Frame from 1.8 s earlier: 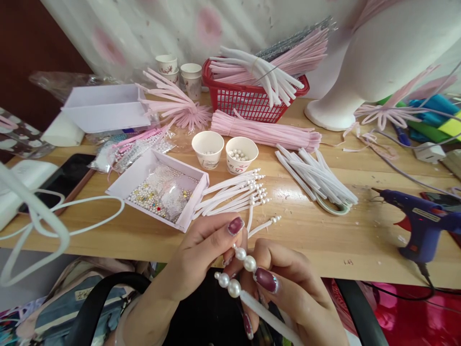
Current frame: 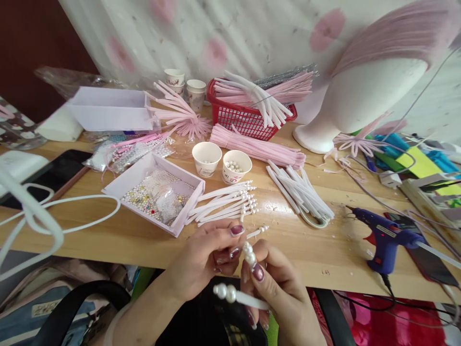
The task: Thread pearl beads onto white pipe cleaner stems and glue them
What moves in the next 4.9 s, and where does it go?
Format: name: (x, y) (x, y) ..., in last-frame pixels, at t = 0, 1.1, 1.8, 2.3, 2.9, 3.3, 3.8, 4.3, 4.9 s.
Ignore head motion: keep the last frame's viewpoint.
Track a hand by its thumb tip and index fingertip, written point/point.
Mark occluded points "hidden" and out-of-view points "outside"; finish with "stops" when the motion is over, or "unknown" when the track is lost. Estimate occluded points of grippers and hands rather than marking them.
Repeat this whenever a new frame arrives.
white pipe cleaner with pearl tips: (252, 293) (289, 249) (308, 278) (295, 300) (309, 282) (315, 290) (319, 295) (315, 295) (314, 282)
right hand: (250, 261)/(245, 280) (283, 236)/(275, 240) (290, 257)/(286, 263) (285, 267)/(275, 263) (267, 258)/(264, 270) (272, 257)/(262, 258) (269, 263)/(266, 264) (269, 263)/(262, 262) (283, 253)/(272, 238)

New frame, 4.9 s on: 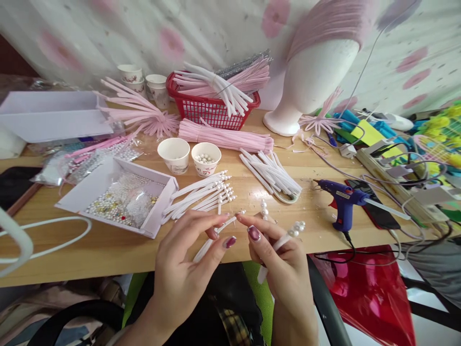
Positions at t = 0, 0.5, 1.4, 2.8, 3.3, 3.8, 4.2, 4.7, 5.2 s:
white pipe cleaner with pearl tips: (275, 248) (270, 245) (247, 253) (243, 264) (245, 271) (245, 265) (246, 264) (252, 265) (253, 261)
left hand: (223, 232)/(231, 218) (208, 226)/(204, 247) (223, 240)/(232, 235) (228, 260)/(253, 252) (236, 268)/(257, 256) (243, 262)/(245, 270) (242, 258)/(241, 272) (235, 260)/(241, 273) (234, 260)/(241, 275)
right hand: (250, 229)/(239, 218) (253, 223)/(234, 221) (235, 255)/(216, 244) (245, 262)/(213, 272) (252, 261)/(219, 286) (249, 263)/(228, 288) (252, 265)/(231, 286) (254, 268)/(233, 278) (260, 264)/(235, 270)

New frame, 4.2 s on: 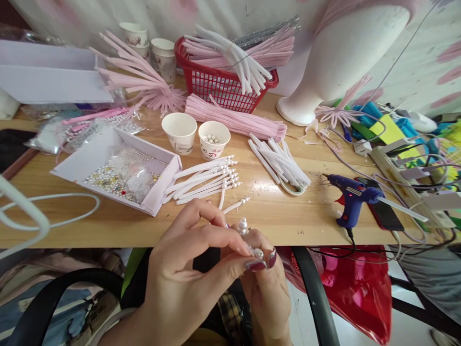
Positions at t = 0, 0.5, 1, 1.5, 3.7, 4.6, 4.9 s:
white pipe cleaner with pearl tips: (254, 250) (259, 251) (259, 248) (254, 244) (251, 219) (245, 239) (248, 238)
left hand: (249, 243)/(249, 258) (240, 244)/(248, 258) (239, 244)/(247, 260) (244, 242)/(241, 258) (205, 240)/(199, 240) (220, 202)/(205, 213) (225, 204)/(215, 213)
right hand: (259, 251)/(235, 269) (260, 255)/(237, 262) (267, 251)/(239, 255) (260, 242)/(238, 254) (250, 185)/(244, 181) (241, 210)/(232, 224) (240, 209)/(229, 218)

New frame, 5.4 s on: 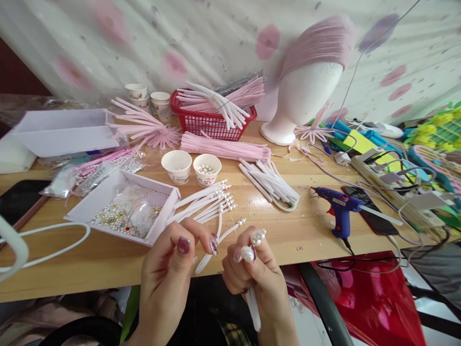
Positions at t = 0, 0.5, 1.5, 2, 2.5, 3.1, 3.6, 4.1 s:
left hand: (186, 238)/(199, 268) (162, 240)/(168, 276) (150, 244)/(161, 246) (280, 297)/(279, 273) unknown
right hand: (248, 252)/(242, 261) (246, 252)/(242, 267) (285, 236)/(280, 227) (297, 317)/(295, 337) unknown

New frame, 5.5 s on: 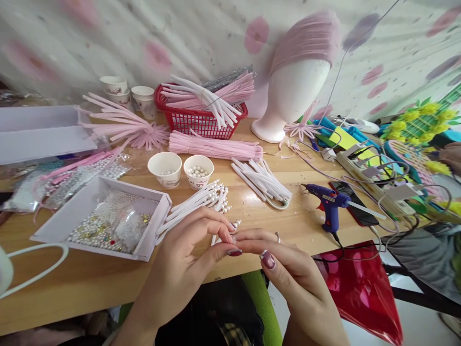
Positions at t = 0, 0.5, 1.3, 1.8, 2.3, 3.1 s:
left hand: (232, 238)/(229, 249) (209, 234)/(211, 254) (220, 245)/(239, 251) (210, 277)/(249, 260) (213, 298)/(256, 275) (191, 260)/(244, 287)
right hand: (259, 253)/(233, 250) (258, 235)/(240, 233) (241, 255)/(243, 245) (233, 257)/(235, 264) (247, 266)/(244, 295) (263, 273)/(271, 288)

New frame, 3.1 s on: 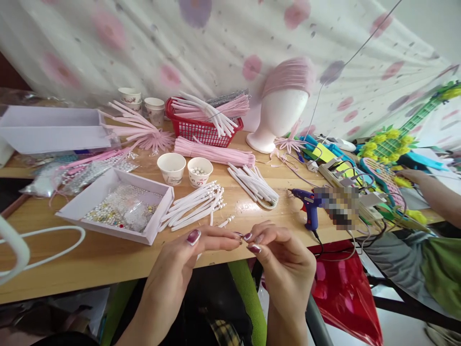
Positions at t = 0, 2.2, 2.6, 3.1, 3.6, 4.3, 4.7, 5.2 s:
plain white pipe cleaner: hidden (264, 181) (248, 182) (247, 187) (244, 186) (255, 177) (254, 185) (263, 181)
few white pearl beads: hidden hidden hidden hidden (207, 155) (220, 161) (223, 164) (226, 157)
left hand: (199, 225)/(237, 245) (199, 192)/(202, 189) (210, 173)/(210, 168) (211, 174)/(210, 169) (215, 153)/(213, 159) (231, 167)/(219, 161) (237, 168)/(217, 167) (238, 151)/(231, 167)
right hand: (251, 237)/(257, 246) (267, 150)/(260, 157) (243, 159)/(235, 180) (239, 170)/(233, 171) (233, 166)/(229, 177) (242, 162)/(237, 177) (230, 172)/(231, 187) (235, 170)/(241, 160)

